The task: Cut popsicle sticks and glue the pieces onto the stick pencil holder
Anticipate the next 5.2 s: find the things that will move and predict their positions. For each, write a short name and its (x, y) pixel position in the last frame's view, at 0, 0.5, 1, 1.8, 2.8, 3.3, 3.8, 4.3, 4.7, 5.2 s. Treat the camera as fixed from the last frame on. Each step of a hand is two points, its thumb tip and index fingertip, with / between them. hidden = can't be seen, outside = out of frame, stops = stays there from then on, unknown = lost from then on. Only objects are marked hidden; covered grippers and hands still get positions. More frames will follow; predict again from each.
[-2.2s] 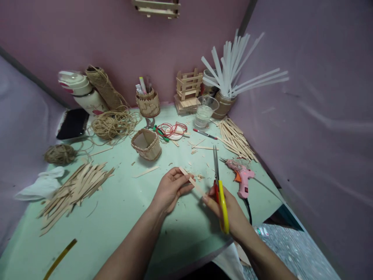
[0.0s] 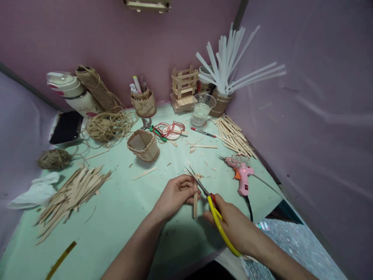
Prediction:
red and yellow scissors: (210, 200) (212, 202) (216, 198) (229, 174) (211, 201) (210, 202) (211, 204) (211, 205) (211, 206) (229, 190)
wooden popsicle stick: (195, 199) (197, 203) (194, 197) (201, 191) (194, 196) (194, 196) (195, 199) (195, 204) (194, 205) (183, 173)
left hand: (202, 188)/(197, 187) (203, 191)/(198, 189) (198, 185)/(192, 183) (199, 188)/(195, 185) (198, 184)/(195, 186) (199, 185)/(197, 186) (200, 185)/(198, 188) (201, 186)/(197, 190) (200, 187)/(196, 190) (192, 174)/(193, 176)
right hand: (204, 212)/(212, 211) (206, 210)/(214, 219) (209, 206)/(219, 216) (211, 183)/(222, 183) (205, 217)/(212, 211) (206, 219)/(212, 212) (205, 217)/(211, 215) (204, 214)/(212, 220) (205, 215)/(214, 221) (221, 196)/(229, 203)

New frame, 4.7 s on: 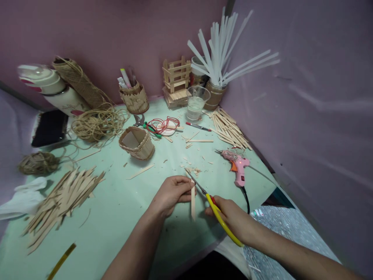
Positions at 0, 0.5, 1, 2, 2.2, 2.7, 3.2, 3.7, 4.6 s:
red and yellow scissors: (209, 200) (227, 182) (236, 182) (243, 187) (244, 189) (248, 191) (263, 191) (211, 152) (217, 154)
wooden popsicle stick: (193, 200) (181, 169) (189, 180) (204, 200) (208, 206) (214, 234) hidden hidden (59, 203)
left hand: (198, 182)/(194, 185) (189, 169)/(191, 171) (193, 159)/(194, 163) (197, 188)/(206, 179) (200, 196)/(207, 183) (205, 219)/(211, 201) unknown
right hand: (204, 208)/(213, 214) (219, 189)/(226, 195) (228, 188)/(234, 195) (233, 194)/(239, 199) (235, 196)/(239, 201) (236, 199)/(243, 203) (248, 198)/(251, 204) (205, 145)/(203, 162) (206, 149)/(206, 163)

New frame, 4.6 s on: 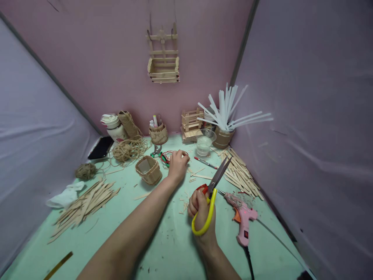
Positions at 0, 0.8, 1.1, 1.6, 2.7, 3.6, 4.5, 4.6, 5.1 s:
red and yellow scissors: (209, 194) (208, 195) (207, 216) (207, 240) (207, 248) (209, 261) (213, 271) (213, 271) (214, 276)
wooden popsicle stick: (186, 156) (180, 186) (185, 218) (190, 231) (193, 245) (196, 261) (194, 272) stops
red string: (167, 158) (181, 169) stops
left hand: (188, 160)/(190, 160) (185, 172)/(183, 169) (186, 199)/(185, 199) (191, 213)/(190, 211) (195, 221)/(192, 221) (203, 238)/(197, 237) (206, 242)/(201, 247) stops
right hand: (198, 187)/(199, 201) (197, 188)/(200, 201) (196, 219)/(201, 229) (198, 256)/(208, 251) (199, 269)/(203, 264) (198, 261)/outside (202, 275)/outside (203, 275)/outside (203, 278)/outside

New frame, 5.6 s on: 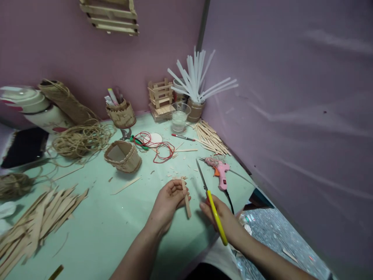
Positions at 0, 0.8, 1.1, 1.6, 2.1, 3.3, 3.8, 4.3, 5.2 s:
red and yellow scissors: (209, 196) (188, 220) (186, 218) (175, 228) stops
wooden popsicle stick: (186, 198) (169, 188) (160, 187) (162, 191) (162, 190) (164, 190) (167, 193) stops
red string: (159, 149) (159, 149) (159, 149) (159, 149) (154, 151) (123, 135) stops
wooden popsicle stick: hidden hidden hidden hidden (151, 148) outside hidden hidden hidden
left hand: (190, 189)/(186, 186) (167, 176)/(164, 174) (154, 174)/(153, 175) (155, 176)/(156, 176) (158, 176)/(159, 177) (161, 176)/(162, 177) stops
right hand: (199, 204)/(206, 208) (208, 223)/(192, 212) (207, 224)/(190, 216) (189, 200)/(181, 198) (154, 152)/(158, 151) outside (196, 101)/(197, 105) (217, 143)/(218, 143) (209, 132)/(211, 128)

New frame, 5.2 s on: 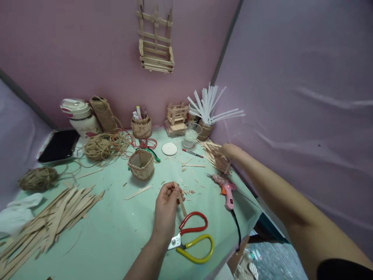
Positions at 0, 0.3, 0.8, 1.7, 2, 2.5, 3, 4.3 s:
small bunch of popsicle sticks: hidden (217, 143) (221, 132) (195, 126) (196, 128) (189, 132) (191, 133) (191, 139)
right hand: (218, 150)/(219, 147) (221, 149)/(222, 147) (218, 138)/(220, 143) (196, 115)/(197, 119) (201, 120)/(200, 121) (188, 133)/(186, 126) (194, 137)/(193, 131) (198, 138)/(194, 138)

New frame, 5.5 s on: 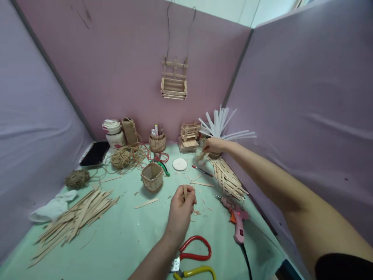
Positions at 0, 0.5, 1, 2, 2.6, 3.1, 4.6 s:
wooden popsicle stick: (186, 194) (178, 197) (170, 189) (191, 148) (191, 133) (197, 129) (169, 202)
small bunch of popsicle sticks: (203, 156) (202, 156) (202, 156) (209, 144) (204, 141) (208, 137) hidden
left hand: (195, 189)/(194, 192) (187, 193)/(186, 196) (179, 185)/(177, 186) (208, 147)/(201, 147) (204, 135)/(199, 136) (206, 134)/(203, 132) (173, 197)/(178, 187)
right hand: (206, 152)/(203, 153) (204, 148)/(202, 149) (205, 149)/(204, 148) (216, 145)/(214, 144) (207, 142)/(205, 142) (213, 146)/(212, 142) unknown

